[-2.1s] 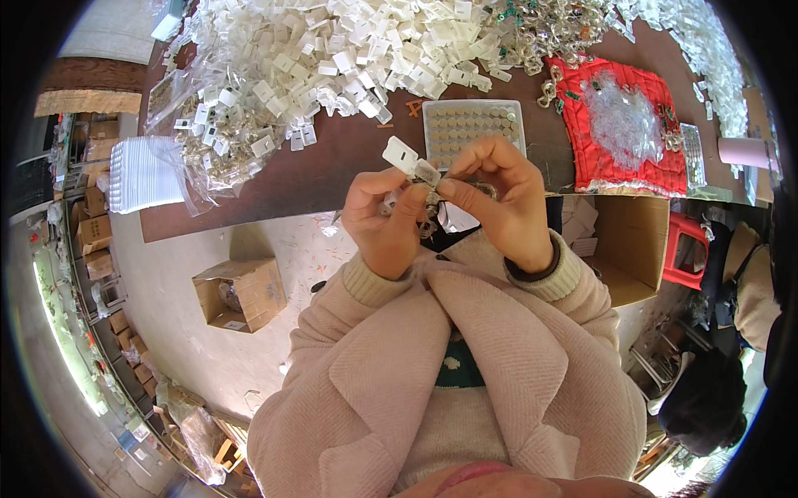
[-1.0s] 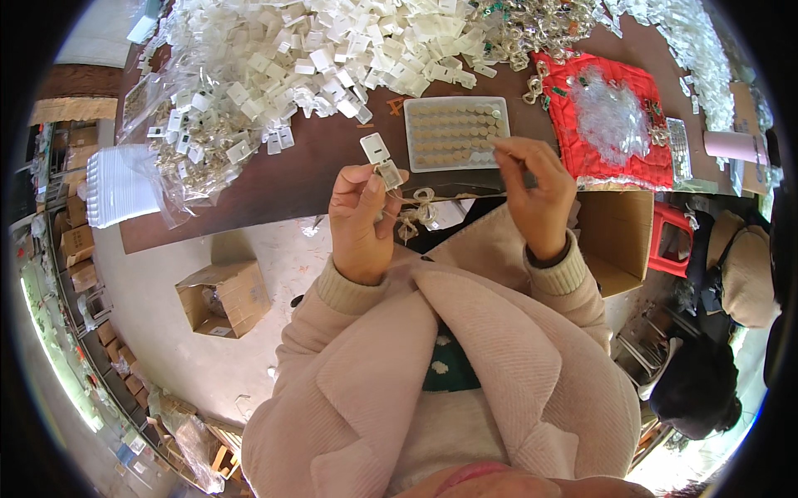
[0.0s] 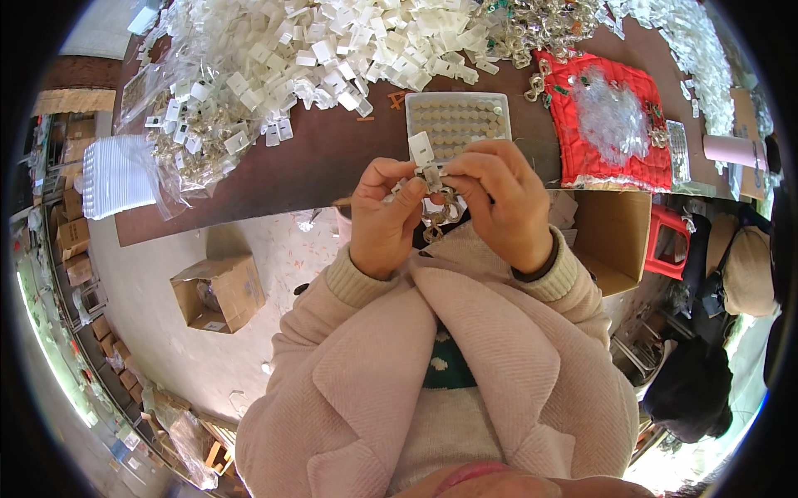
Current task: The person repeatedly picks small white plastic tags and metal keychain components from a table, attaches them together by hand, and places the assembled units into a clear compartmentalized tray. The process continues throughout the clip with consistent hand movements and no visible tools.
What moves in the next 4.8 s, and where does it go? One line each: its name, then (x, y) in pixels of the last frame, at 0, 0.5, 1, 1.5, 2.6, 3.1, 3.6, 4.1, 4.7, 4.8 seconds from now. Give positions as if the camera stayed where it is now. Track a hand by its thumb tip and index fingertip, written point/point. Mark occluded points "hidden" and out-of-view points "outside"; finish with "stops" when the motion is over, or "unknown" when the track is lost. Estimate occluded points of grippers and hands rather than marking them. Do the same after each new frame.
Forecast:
white plastic battery case: (425, 162) (431, 161) (430, 161) (418, 163) (424, 164) (425, 179) (417, 175) (439, 183) (445, 183) (448, 184)
coiled wire light string: (436, 217) (437, 220) (433, 230) (426, 227) (433, 227) (441, 232) (429, 228) (450, 230) stops
left hand: (413, 183)/(409, 169) (419, 183)/(416, 171) (414, 181)/(414, 174) (404, 177)/(402, 169) (407, 176)/(408, 168) (404, 173)/(412, 172) (402, 176)/(408, 170) (421, 179)/(425, 175) (426, 179)/(433, 170) (431, 182)/(436, 169)
right hand: (456, 179)/(456, 165) (451, 180)/(445, 168) (458, 175)/(451, 164) (482, 155)/(470, 143) (444, 179)/(443, 151) (440, 196)/(435, 180) (440, 201)/(430, 175) (573, 138)/(577, 125) (578, 137)/(575, 126) (552, 148)/(549, 136)

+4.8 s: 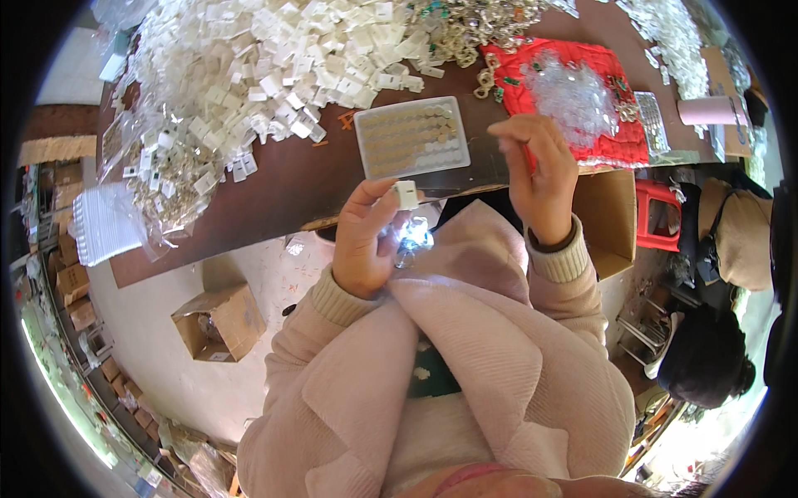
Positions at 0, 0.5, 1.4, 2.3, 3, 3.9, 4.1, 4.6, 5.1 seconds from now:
white plastic battery case: (405, 195) (406, 204) (383, 200) hidden hidden hidden hidden hidden hidden
coiled wire light string: (485, 78) (485, 78) (485, 79) (407, 148) (389, 195) (409, 189) (439, 190) (431, 194) (429, 197)
left hand: (387, 196)/(392, 182) (396, 205)/(396, 191) (373, 193)/(384, 181) (398, 193)/(413, 182) (378, 195)/(381, 185) (274, 145)/(263, 136) (265, 145)/(260, 140) (358, 206)/(348, 181) (367, 198)/(357, 163)
right hand: (506, 142)/(498, 131) (431, 217)/(411, 189) (499, 103)/(504, 83) (417, 204)/(428, 172) (419, 210)/(399, 188) (417, 191)/(414, 181) (432, 179)/(426, 171) (404, 194)/(398, 178) (401, 189)/(392, 178)

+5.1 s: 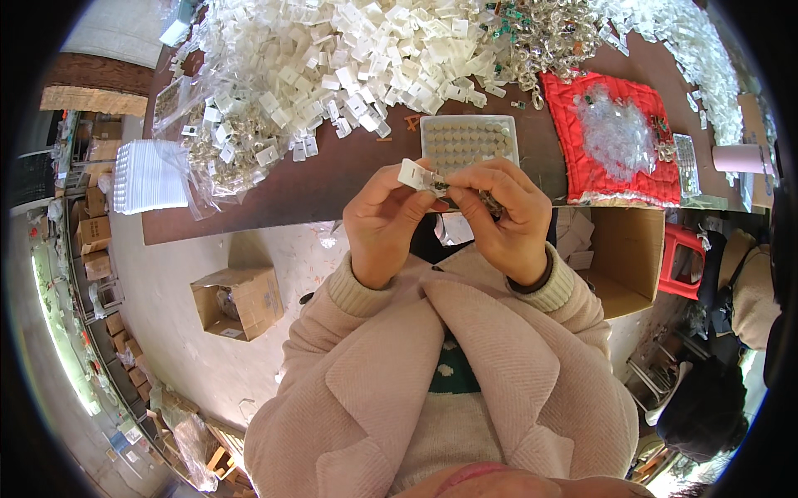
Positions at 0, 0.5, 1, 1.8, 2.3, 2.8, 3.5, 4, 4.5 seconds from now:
coiled wire light string: (486, 202) (484, 203) (475, 210) (477, 202) (477, 204) (472, 203) (472, 204) (461, 213) (450, 210)
white plastic battery case: (421, 178) (421, 180) (419, 178) (425, 170) (426, 172) (424, 179) (418, 177) (408, 171) (405, 168)
left hand: (426, 195)/(421, 162) (426, 203)/(425, 176) (420, 201)/(413, 182) (418, 196)/(412, 179) (420, 199)/(413, 181) (416, 203)/(409, 190) (417, 201)/(407, 186) (410, 196)/(397, 181) (412, 196)/(397, 186)
right hand: (460, 191)/(455, 179) (452, 195)/(447, 186) (447, 204)/(439, 192) (451, 206)/(443, 189) (455, 202)/(448, 190) (447, 204)/(443, 193) (445, 204)/(442, 195) (433, 207)/(432, 192) (434, 203)/(428, 184)

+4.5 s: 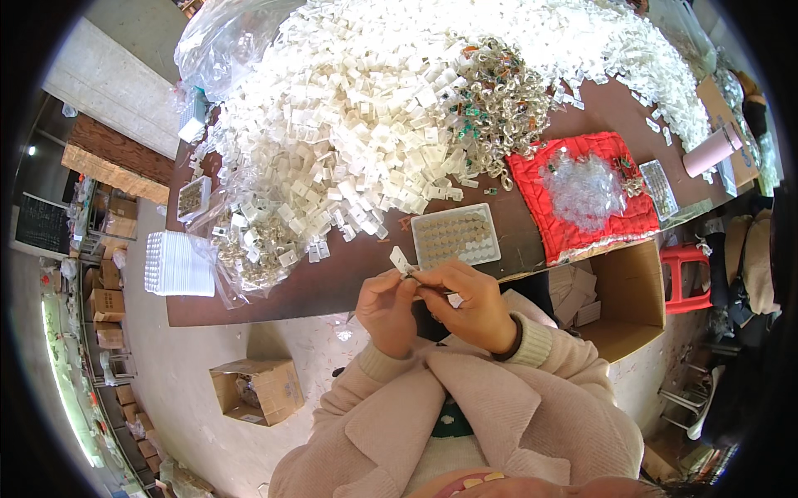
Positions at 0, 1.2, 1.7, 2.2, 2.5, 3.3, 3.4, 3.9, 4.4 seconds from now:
coiled wire light string: (441, 293) (445, 291) (438, 292) (438, 305) (431, 311) (439, 308) (436, 309) (426, 314) (431, 313)
white plastic battery case: (401, 263) (399, 263) (397, 265) (415, 262) (420, 263) (434, 259) (435, 260) (425, 264) (428, 266)
left hand: (410, 285)/(396, 278) (402, 281)/(391, 274) (397, 286)/(386, 280) (410, 280)/(406, 268) (409, 279)/(409, 269) (426, 278)/(424, 267) (426, 279)/(425, 269) (415, 278)/(416, 269) (418, 278)/(417, 268)
right hand: (427, 289)/(420, 274) (427, 289)/(429, 266) (422, 292)/(419, 267) (491, 256)/(486, 240) (482, 234)/(478, 223) (453, 281)/(443, 268) (452, 279)/(444, 264) (470, 255)/(463, 244) (461, 262)/(455, 254)

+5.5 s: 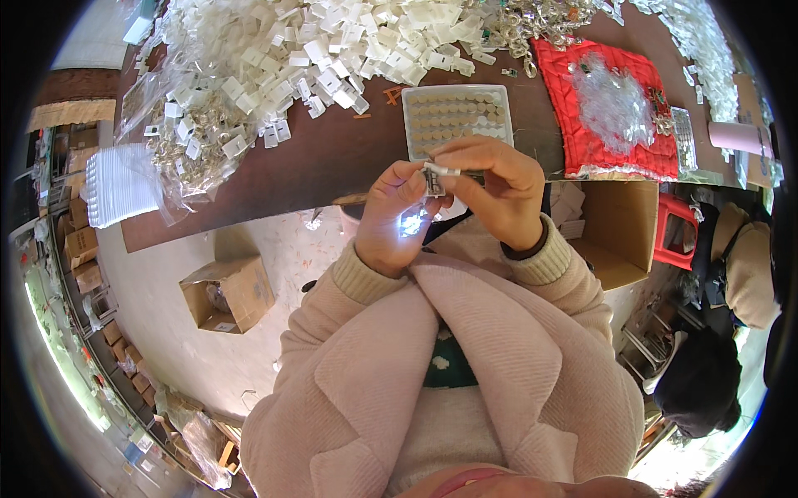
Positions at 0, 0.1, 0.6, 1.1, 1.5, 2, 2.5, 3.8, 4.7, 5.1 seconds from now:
coiled wire light string: (411, 222) (416, 226) (415, 228) (430, 226) (430, 225) (424, 230) (423, 230) hidden hidden hidden
white plastic battery case: (435, 178) (434, 179) (415, 172) (442, 179) (451, 179) (451, 186) (451, 192) hidden hidden hidden
white plastic battery case: hidden hidden hidden hidden hidden hidden hidden (421, 148) (411, 161) (400, 159)
coiled wire light string: hidden hidden (525, 56) (525, 56) (525, 56) (525, 56) (525, 56) (549, 72) (476, 179) (447, 184)
left hand: (410, 177)/(423, 166) (405, 170)/(419, 162) (397, 169)/(408, 172) (426, 169)/(434, 179) (431, 175)/(441, 162) (437, 186)/(439, 168) (439, 193)/(440, 174) (408, 161)/(427, 147) (423, 185)/(413, 152) (412, 183)/(395, 163)
right hand: (443, 177)/(440, 156) (445, 194)/(438, 175) (434, 187)/(427, 171) (589, 157)/(594, 144) (568, 156)/(569, 146) (475, 193)/(465, 165) (472, 189)/(472, 181) (534, 72)/(538, 58) (457, 178)/(451, 160) (438, 195)/(430, 167)

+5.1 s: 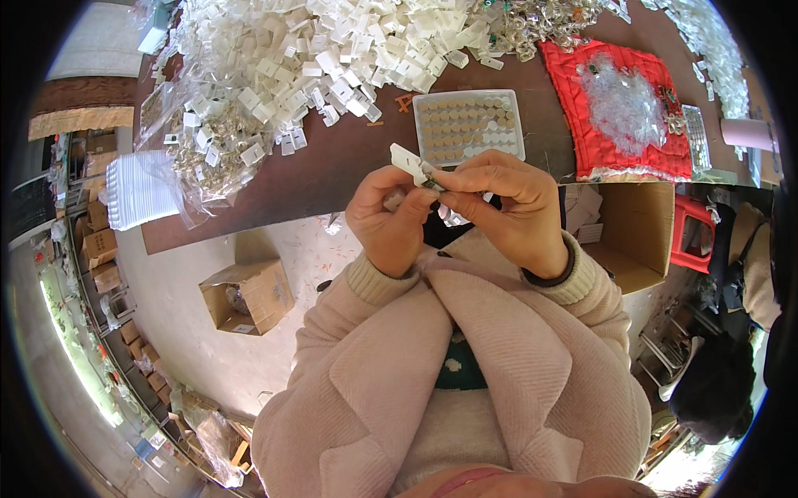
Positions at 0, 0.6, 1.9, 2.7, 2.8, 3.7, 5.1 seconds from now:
white plastic battery case: (411, 166) (411, 159) (428, 157) (434, 149) (429, 155) (433, 161) (448, 185)
coiled wire light string: (456, 189) (465, 182) (441, 211) (443, 218) (439, 217) (437, 224) (457, 228)
left hand: (423, 189)/(406, 169) (416, 184)/(402, 168) (415, 175)/(417, 159) (424, 178)/(429, 163) (417, 174)/(420, 159) (418, 181)/(425, 168) (427, 181)/(435, 174)
right hand: (448, 200)/(439, 173) (447, 181)/(452, 159) (471, 151)/(467, 138) (453, 178)/(437, 163) (465, 167)/(453, 148) (452, 180)/(445, 165) (487, 193)/(480, 171)

